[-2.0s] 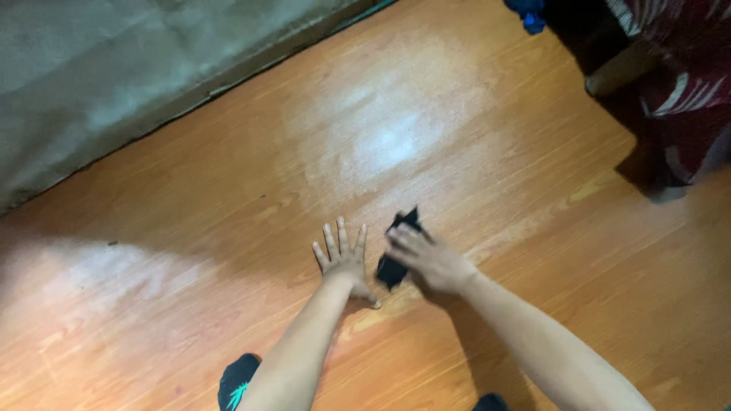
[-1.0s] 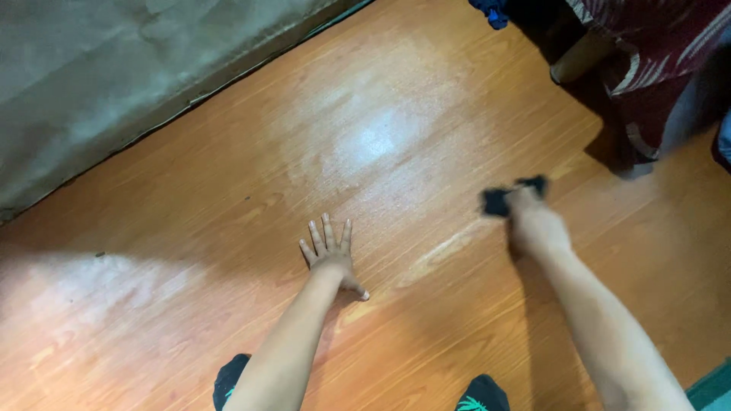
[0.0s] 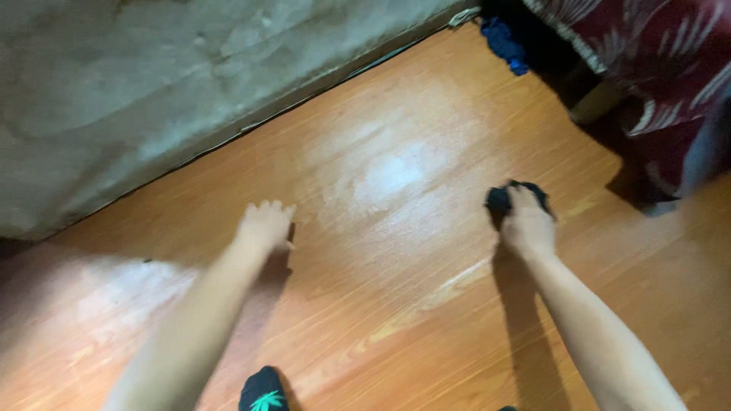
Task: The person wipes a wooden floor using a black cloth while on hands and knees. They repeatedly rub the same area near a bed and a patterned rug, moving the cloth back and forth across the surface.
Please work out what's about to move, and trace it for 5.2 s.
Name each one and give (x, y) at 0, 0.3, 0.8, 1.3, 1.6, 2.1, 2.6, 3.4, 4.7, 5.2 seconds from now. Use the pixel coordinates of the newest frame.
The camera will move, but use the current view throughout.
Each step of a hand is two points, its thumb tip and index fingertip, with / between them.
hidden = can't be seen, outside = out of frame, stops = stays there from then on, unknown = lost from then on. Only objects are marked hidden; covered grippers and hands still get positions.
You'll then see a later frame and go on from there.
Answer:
black cloth: (513, 200) (324, 303) (482, 185) (287, 282) (378, 186) (271, 239) (418, 164) (361, 153) (452, 108) (288, 224)
left hand: (293, 252)/(292, 213) (280, 261)/(288, 214) (280, 296)/(292, 231) (273, 277)/(264, 210) (266, 274)/(260, 209) (264, 273)/(262, 211) (264, 275)/(263, 226) (289, 262)/(274, 212) (312, 257)/(281, 203) (305, 260)/(280, 205)
right hand: (510, 220)/(507, 196) (361, 311)/(333, 312) (475, 202)/(479, 201) (301, 307)/(308, 299) (395, 220)/(392, 203) (278, 277)/(267, 260) (422, 169)/(416, 155) (374, 181)/(364, 167) (456, 133)/(448, 118) (307, 255)/(300, 247)

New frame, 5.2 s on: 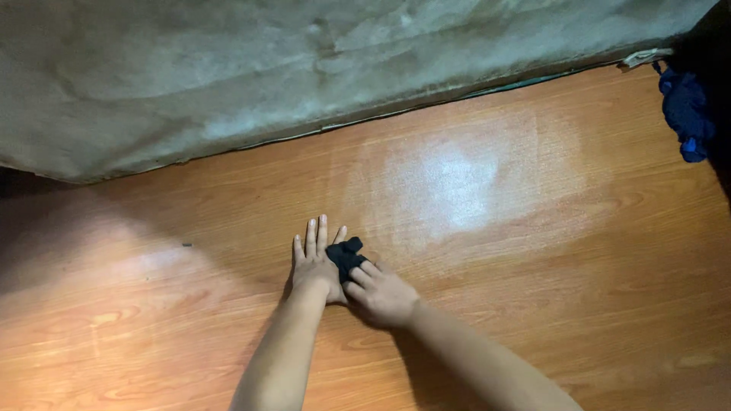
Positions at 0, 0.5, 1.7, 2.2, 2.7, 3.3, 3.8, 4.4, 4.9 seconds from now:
black cloth: (346, 256) (540, 169) (439, 169) (473, 178) (483, 173) (556, 190) (434, 270) (650, 347) (404, 287)
left hand: (353, 302)/(342, 227) (360, 308)/(345, 225) (363, 307)/(344, 228) (364, 307)/(344, 227) (360, 307)/(345, 225) (358, 308)/(341, 226) (392, 264)/(360, 212) (450, 277)/(451, 227) (422, 235)/(426, 212)
right hand: (357, 300)/(353, 288) (536, 195)/(537, 175) (441, 213)/(435, 184) (475, 213)/(461, 195) (472, 216)/(462, 196) (545, 230)/(539, 207) (415, 309)/(413, 284) (621, 374)/(620, 344) (400, 318)/(393, 310)

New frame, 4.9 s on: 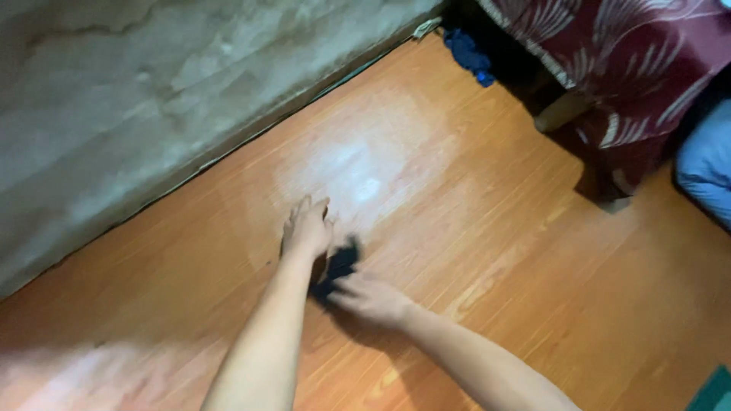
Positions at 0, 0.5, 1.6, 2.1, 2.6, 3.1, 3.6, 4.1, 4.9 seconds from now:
black cloth: (336, 268) (498, 236) (544, 207) (440, 274) (598, 230) (444, 254) (567, 212) (434, 232) (488, 242)
left hand: (333, 220)/(328, 200) (338, 233)/(330, 210) (443, 289)/(420, 238) (439, 295)/(419, 247) (440, 293)/(418, 247) (434, 293)/(417, 248) (441, 294)/(421, 247) (437, 294)/(419, 249) (435, 291)/(415, 245)
right hand: (345, 296)/(336, 292) (510, 263)/(496, 253) (554, 227)/(553, 220) (469, 299)/(461, 289) (593, 263)/(598, 253) (470, 281)/(465, 266) (571, 226)/(567, 216) (444, 264)/(438, 255) (497, 273)/(498, 261)

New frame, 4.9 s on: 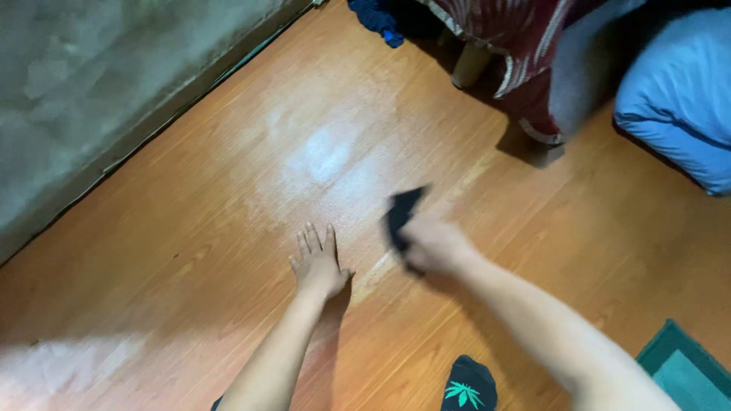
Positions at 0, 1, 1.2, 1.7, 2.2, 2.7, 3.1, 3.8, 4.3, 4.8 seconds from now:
black cloth: (402, 219) (433, 287) (434, 295) (570, 176) (468, 263) (572, 230) (453, 258) (416, 285) (715, 295) (542, 241)
left hand: (351, 274)/(329, 229) (392, 275)/(386, 227) (413, 280)/(411, 231) (442, 251)/(430, 208) (444, 223)/(440, 198) (466, 216)/(471, 193) (437, 191)/(436, 168) (437, 198)/(445, 172) (490, 228)/(503, 206) (494, 267)/(505, 232)
right hand: (413, 251)/(413, 238) (451, 318)/(450, 305) (456, 317)/(451, 306) (564, 183)/(576, 172) (489, 285)/(487, 282) (569, 259)/(570, 249) (469, 279)/(473, 278) (436, 309)/(436, 304) (713, 296)/(725, 290) (559, 270)/(559, 268)

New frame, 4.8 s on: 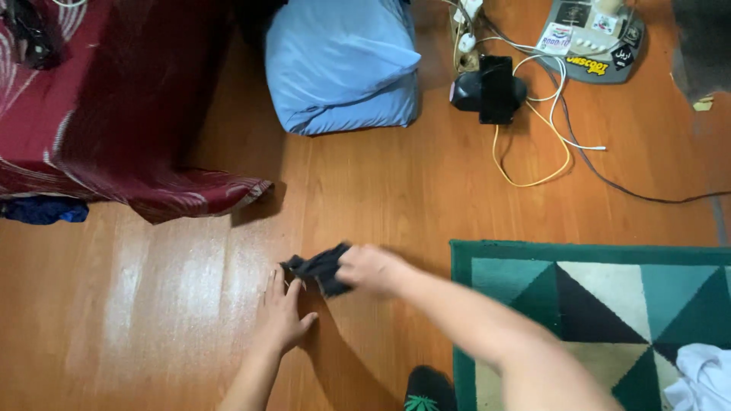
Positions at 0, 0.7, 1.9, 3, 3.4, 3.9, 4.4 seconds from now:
black cloth: (323, 268) (464, 194) (332, 250) (407, 160) (332, 270) (372, 156) outside
left hand: (314, 316)/(298, 282) (337, 294)/(319, 255) (321, 275)/(286, 222) (323, 276)/(285, 221) (318, 276)/(286, 224) (266, 322)/(246, 291) (219, 377)/(193, 351)
right hand: (356, 276)/(352, 276) (475, 215)/(465, 208) (356, 247)/(350, 249) (408, 180)/(396, 167) (362, 298)/(335, 300) (371, 181)/(358, 168) (261, 405)/outside

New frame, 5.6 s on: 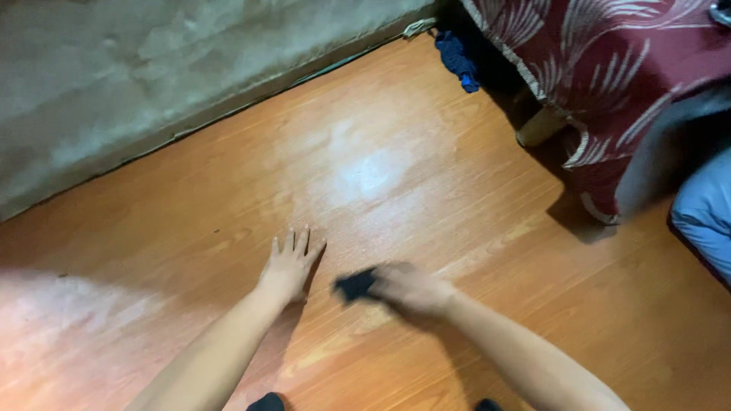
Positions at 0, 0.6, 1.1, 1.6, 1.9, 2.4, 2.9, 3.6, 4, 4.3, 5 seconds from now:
black cloth: (358, 285) (391, 235) (418, 234) (437, 223) (334, 324) (543, 214) (333, 281) (419, 193) (337, 264) (527, 201) (351, 273)
left hand: (300, 303)/(322, 244) (294, 297)/(314, 248) (295, 286)/(319, 245) (303, 288)/(321, 248) (302, 289)/(319, 249) (301, 302)/(316, 252) (297, 298)/(311, 255) (300, 305)/(318, 253) (297, 305)/(312, 259) (299, 304)/(315, 254) (301, 298)/(314, 254)
right hand: (390, 294)/(374, 289) (411, 271)/(396, 258) (429, 254)/(420, 238) (451, 269)/(436, 251) (360, 330)/(356, 326) (544, 220)/(549, 207) (359, 284)/(348, 282) (428, 215)/(415, 199) (365, 298)/(358, 277) (519, 230)/(529, 216) (364, 292)/(362, 290)

